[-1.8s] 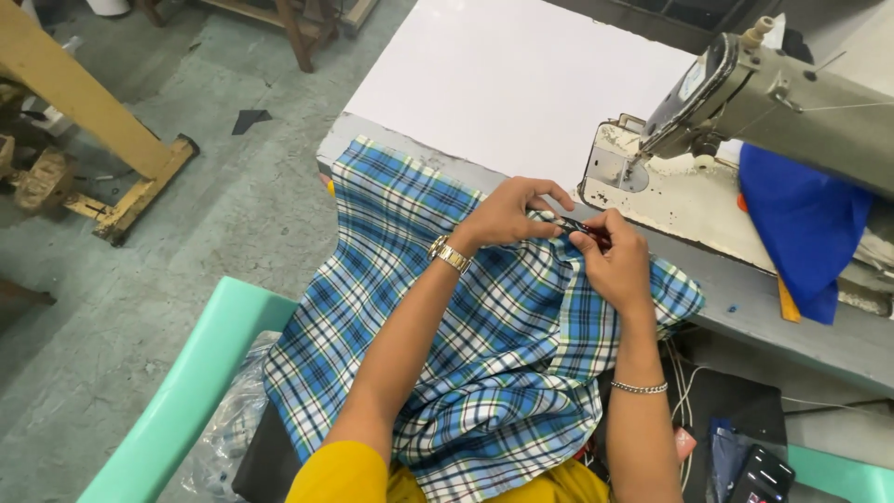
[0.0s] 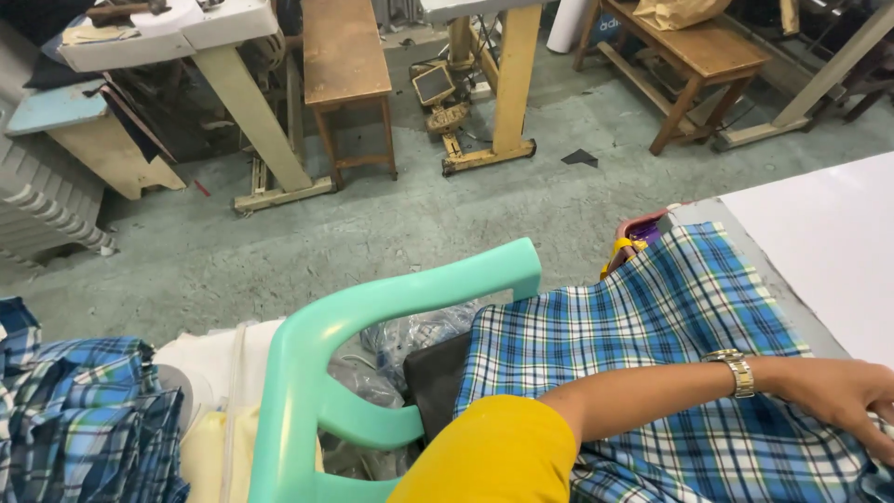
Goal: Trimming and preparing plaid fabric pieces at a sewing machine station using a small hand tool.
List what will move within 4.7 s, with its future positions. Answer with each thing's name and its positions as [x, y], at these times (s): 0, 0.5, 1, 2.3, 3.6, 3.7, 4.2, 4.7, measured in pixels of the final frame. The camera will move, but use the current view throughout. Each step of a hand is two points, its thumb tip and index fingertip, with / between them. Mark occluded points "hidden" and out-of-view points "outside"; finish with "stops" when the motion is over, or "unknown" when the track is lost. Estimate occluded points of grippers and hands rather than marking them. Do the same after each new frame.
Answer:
blue plaid fabric piece: [657, 356] [652, 345] [679, 418] [708, 442] [715, 442] [714, 441] [717, 440] [723, 446]
left hand: [885, 459]/outside [885, 456]/outside [886, 449]/outside outside outside stops

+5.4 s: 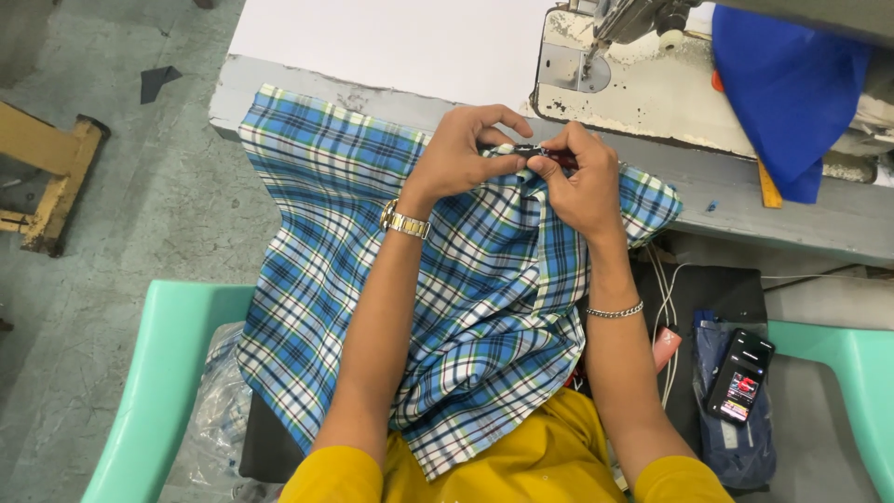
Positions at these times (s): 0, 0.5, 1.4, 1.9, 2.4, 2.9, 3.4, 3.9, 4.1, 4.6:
red-handled thread snips: [548, 154] [550, 156] [548, 159] [548, 158] [564, 137] [603, 163] [613, 167] [613, 158] [604, 134] [559, 153]
left hand: [520, 166]/[533, 135] [520, 168]/[534, 137] [525, 169]/[537, 141] [526, 170]/[538, 142] [527, 159]/[530, 125] [509, 153]/[518, 149] [521, 166]/[520, 166] [528, 171]/[525, 173] [528, 165]/[531, 172] [527, 165]/[534, 170]
right hand: [525, 156]/[545, 152] [525, 156]/[546, 153] [522, 162]/[542, 154] [523, 161]/[543, 155] [545, 143]/[554, 134] [578, 165]/[600, 175] [586, 177]/[603, 171] [581, 158]/[600, 140] [587, 132]/[599, 127] [542, 160]/[555, 149]

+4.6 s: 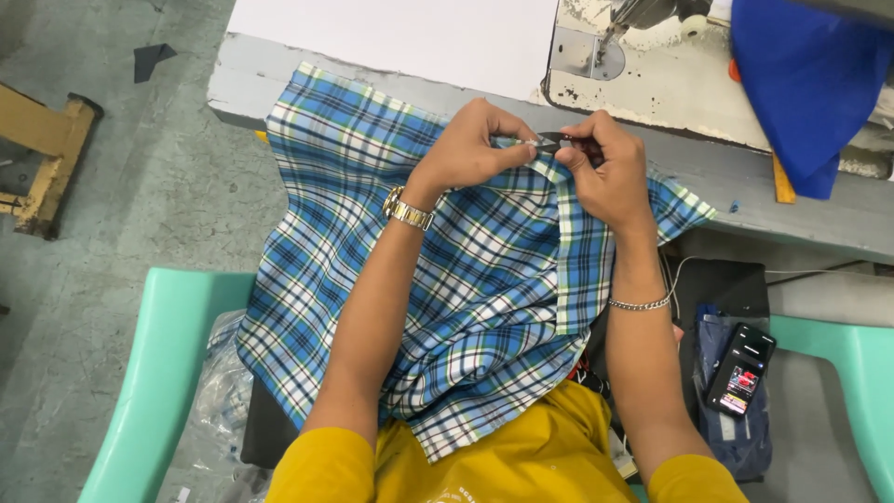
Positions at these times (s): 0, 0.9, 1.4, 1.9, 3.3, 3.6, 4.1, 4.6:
right hand: [553, 149]/[565, 138] [541, 158]/[554, 146] [541, 158]/[555, 148] [535, 156]/[551, 148] [541, 147]/[557, 132] [539, 149]/[555, 139] [538, 151]/[553, 143] [532, 155]/[551, 145]

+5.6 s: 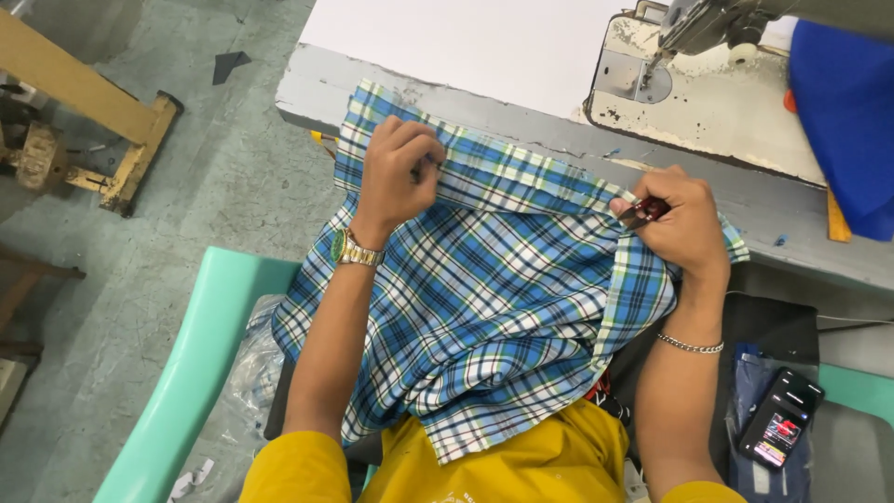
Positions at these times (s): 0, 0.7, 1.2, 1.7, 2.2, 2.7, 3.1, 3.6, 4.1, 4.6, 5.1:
blue plaid fabric piece: [475, 279] [482, 284] [476, 279] [465, 277] [462, 276] [454, 278] [451, 279] [454, 278] stops
red-handled thread snips: [644, 211] [673, 192] [672, 188] [575, 126] [550, 130] [541, 128] [536, 128] [533, 131] [536, 135] stops
left hand: [426, 150]/[436, 166] [500, 170]/[501, 158] [510, 141]/[503, 151] [509, 125]/[508, 141] [508, 132]/[513, 130] [505, 130]/[513, 126] [506, 128]/[512, 131] [511, 134]/[513, 139] [511, 140]/[514, 146] stops
right hand: [606, 205]/[635, 216] [640, 181]/[653, 201] [640, 171]/[659, 199] [572, 136]/[574, 134] [535, 127]/[540, 134] [522, 124]/[529, 122] [519, 125]/[524, 123] [516, 128]/[523, 130] [516, 132]/[525, 135] [512, 134]/[524, 137] [507, 139]/[521, 137]

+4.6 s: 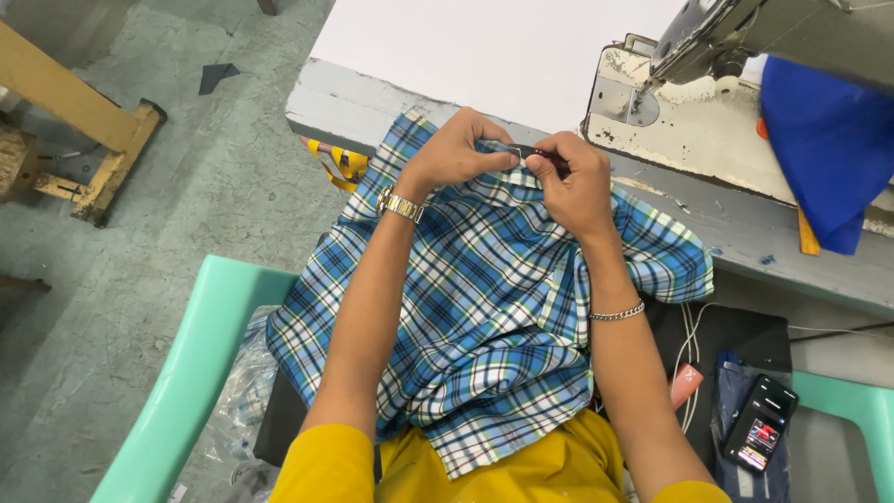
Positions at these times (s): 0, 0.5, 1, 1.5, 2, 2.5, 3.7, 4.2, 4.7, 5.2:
blue plaid fabric piece: [468, 291] [468, 291] [471, 287] [472, 288] [477, 292] [477, 294] [482, 294] [485, 332] [462, 352] [479, 325]
red-handled thread snips: [543, 156] [540, 157] [544, 159] [587, 145] [656, 197] [612, 197] [673, 222] [705, 271] [712, 267] [642, 242]
left hand: [520, 158]/[525, 163] [516, 160]/[519, 167] [519, 164]/[523, 169] [522, 154]/[524, 159] [521, 149]/[520, 152] [524, 148]/[522, 152] [509, 140]/[504, 139] [401, 196]/[399, 193] [284, 215]/[278, 225] [564, 178]/[553, 184]
right hand: [523, 151]/[533, 154] [519, 156]/[530, 154] [521, 156]/[530, 158] [571, 134]/[564, 140] [623, 192]/[632, 190] [586, 196]/[606, 193] [633, 220]/[657, 217] [651, 256]/[671, 267] [672, 247]/[674, 242] [601, 225]/[640, 201]

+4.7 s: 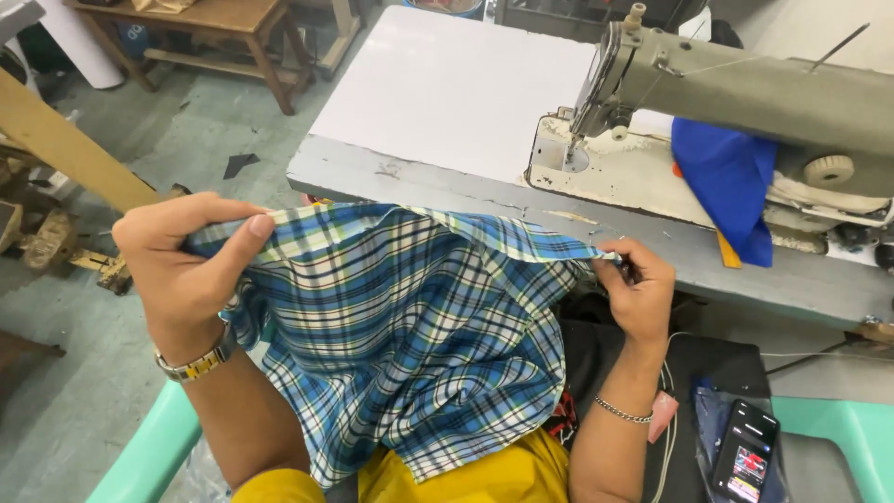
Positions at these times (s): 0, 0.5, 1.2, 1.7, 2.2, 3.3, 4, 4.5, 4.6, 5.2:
blue plaid fabric piece: [412, 335] [429, 317] [429, 281] [436, 283] [436, 292] [430, 308] [437, 375] [458, 408] [447, 397] [312, 351]
red-handled thread snips: [622, 264] [571, 253] [611, 238] [606, 221] [630, 230] [672, 241] stops
left hand: [267, 208]/[263, 218] [457, 176]/[457, 184] [396, 146]/[388, 142] [511, 218]/[507, 194] [515, 227]/[500, 185] [499, 216]/[497, 213] [462, 316]/[524, 318] [450, 364]/[434, 363] [414, 329]/[409, 330] [50, 266]/[88, 302]
right hand: [598, 257]/[597, 252] [540, 244]/[568, 222] [589, 234]/[601, 244] [585, 225]/[601, 227] [610, 232]/[629, 226] [573, 239]/[593, 195] [674, 492]/[685, 486] [667, 447]/[661, 448] [656, 420]/[638, 416] [668, 341]/[642, 327]

